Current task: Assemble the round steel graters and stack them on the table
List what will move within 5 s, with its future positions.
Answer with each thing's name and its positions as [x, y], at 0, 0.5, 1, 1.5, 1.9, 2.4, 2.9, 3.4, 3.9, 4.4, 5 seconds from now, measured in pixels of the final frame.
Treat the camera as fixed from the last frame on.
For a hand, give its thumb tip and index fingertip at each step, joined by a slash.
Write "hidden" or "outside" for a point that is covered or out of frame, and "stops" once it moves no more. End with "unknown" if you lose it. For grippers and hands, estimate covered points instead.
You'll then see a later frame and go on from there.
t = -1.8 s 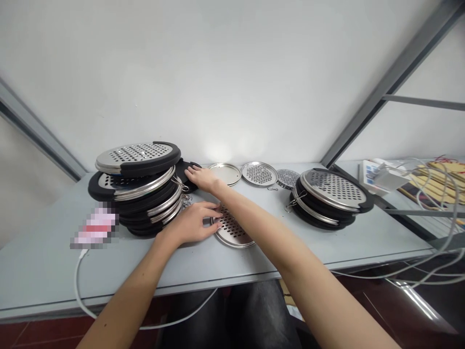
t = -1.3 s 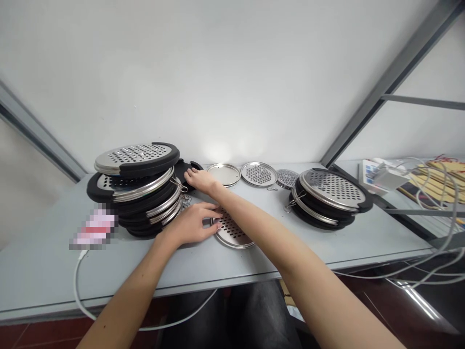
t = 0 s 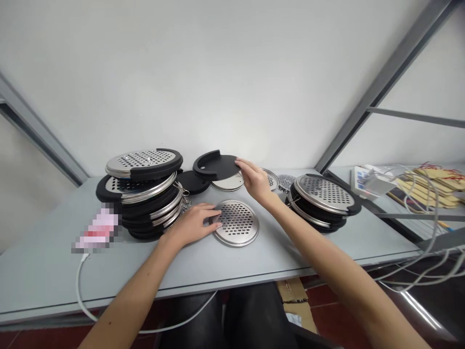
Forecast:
black round plastic holder: [217, 166] [235, 189] [227, 188] [223, 187] [229, 197] [230, 211] [229, 215] [228, 216] [228, 215] stops
round perforated steel case: [236, 223] [236, 223] [236, 223] [247, 206] [274, 178] [257, 190] [241, 208] [240, 208] [239, 208] [234, 210] [232, 210]
left hand: [220, 224]/[223, 213] [218, 208]/[209, 182] [213, 206]/[220, 194] [213, 205]/[220, 194] [218, 215]/[227, 210] [217, 227]/[226, 222] [222, 233]/[227, 210] [220, 232]/[225, 210] [223, 233]/[222, 197] [224, 234]/[219, 193] [225, 232]/[213, 188]
right hand: [242, 169]/[232, 163] [262, 189]/[252, 184] [243, 201]/[244, 183] [248, 195]/[250, 182] [278, 179]/[279, 169] [265, 181]/[265, 175] [247, 194]/[245, 191] [245, 202]/[241, 190] [247, 225]/[240, 192] [240, 231]/[233, 195] [243, 227]/[236, 191]

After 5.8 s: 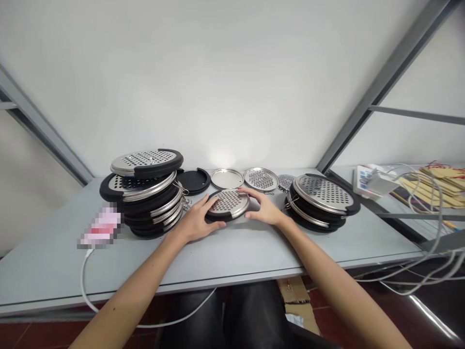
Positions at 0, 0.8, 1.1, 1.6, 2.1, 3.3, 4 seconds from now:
left hand: [224, 223]/[218, 198] [222, 224]/[216, 197] [222, 230]/[216, 196] [223, 228]/[215, 195] [224, 230]/[217, 198] [219, 215]/[221, 198] [222, 222]/[215, 189]
right hand: [243, 217]/[238, 190] [254, 205]/[242, 195] [251, 212]/[240, 194] [241, 224]/[237, 193] [242, 225]/[236, 195] [246, 205]/[240, 189] [238, 214]/[223, 208]

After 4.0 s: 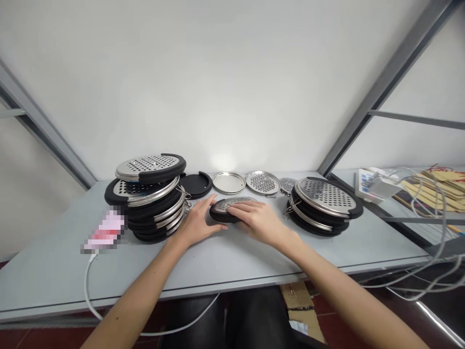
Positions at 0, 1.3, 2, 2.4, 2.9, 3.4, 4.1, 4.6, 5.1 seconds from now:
black round plastic holder: [234, 212] [339, 183] [330, 192] [327, 193] [330, 193] [329, 191] [333, 191] stops
round perforated steel case: [235, 206] [342, 176] [333, 186] [330, 187] [333, 187] [332, 185] [336, 185] stops
left hand: [225, 227]/[217, 194] [223, 221]/[226, 214] stops
right hand: [240, 219]/[225, 213] [357, 192]/[354, 183] [351, 214]/[346, 201] [326, 211]/[327, 195] [334, 210]/[337, 197] [338, 207]/[338, 195] [336, 210]/[336, 198] unknown

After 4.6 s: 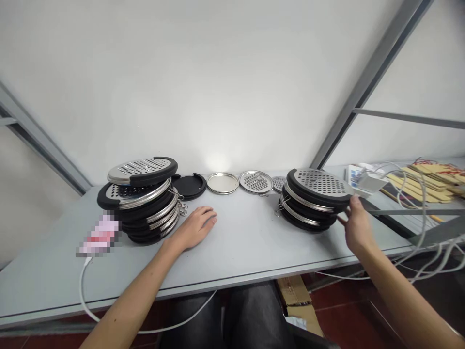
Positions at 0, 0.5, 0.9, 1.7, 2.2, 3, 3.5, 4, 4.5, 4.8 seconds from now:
black round plastic holder: [320, 188] [320, 188] [313, 187] [310, 186] stops
round perforated steel case: [322, 182] [322, 182] [315, 181] [311, 180] stops
round steel grater with black rim: [142, 171] [142, 171] [142, 171] [142, 171] [142, 171] [140, 164] [101, 156] [128, 177] stops

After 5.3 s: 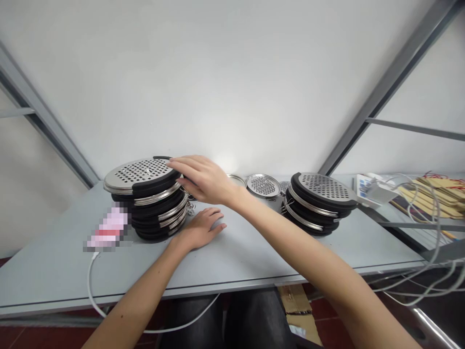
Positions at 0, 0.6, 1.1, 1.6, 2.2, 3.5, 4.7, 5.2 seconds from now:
plain round steel tray: [236, 180] [230, 184] [230, 185] [231, 184] [233, 206] [224, 209] stops
perforated steel lid: [263, 185] [263, 185] [263, 185] [263, 185] [263, 185] [254, 182] [249, 183] [249, 183]
left hand: [225, 224]/[226, 217] [224, 225]/[226, 216] [225, 225]/[226, 216] [220, 218]/[225, 213] [222, 216]/[226, 216] [227, 223]/[229, 224] stops
right hand: [181, 178]/[166, 168] [239, 194]/[234, 187] [239, 194]/[234, 194] [248, 190]/[244, 190] [252, 205]/[246, 205] [257, 191]/[264, 185] [268, 185]/[280, 181] [271, 185]/[282, 181]

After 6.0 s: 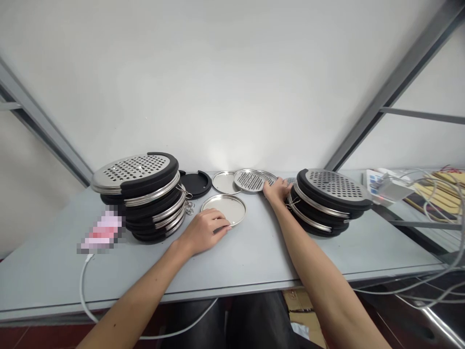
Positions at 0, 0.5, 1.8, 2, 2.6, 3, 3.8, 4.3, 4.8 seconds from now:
perforated steel lid: [251, 180] [251, 180] [251, 180] [251, 180] [251, 180] [251, 180] [251, 180] [247, 180] [240, 179]
perforated steel lid: [270, 176] [270, 176] [270, 176] [270, 176] [270, 176] [270, 176] [270, 176] [265, 181] [260, 178]
thin steel mesh disc: [291, 181] [289, 182] [288, 181] [288, 182] [288, 182] [289, 181] [285, 180] [283, 176] [274, 171]
right hand: [267, 182]/[275, 178] [264, 183]/[272, 179] [265, 183]/[280, 182] [265, 183]/[280, 182] [266, 183]/[280, 182] [266, 183]/[279, 181] [272, 179]/[279, 177] [274, 176]/[278, 174] [278, 173]/[283, 167]

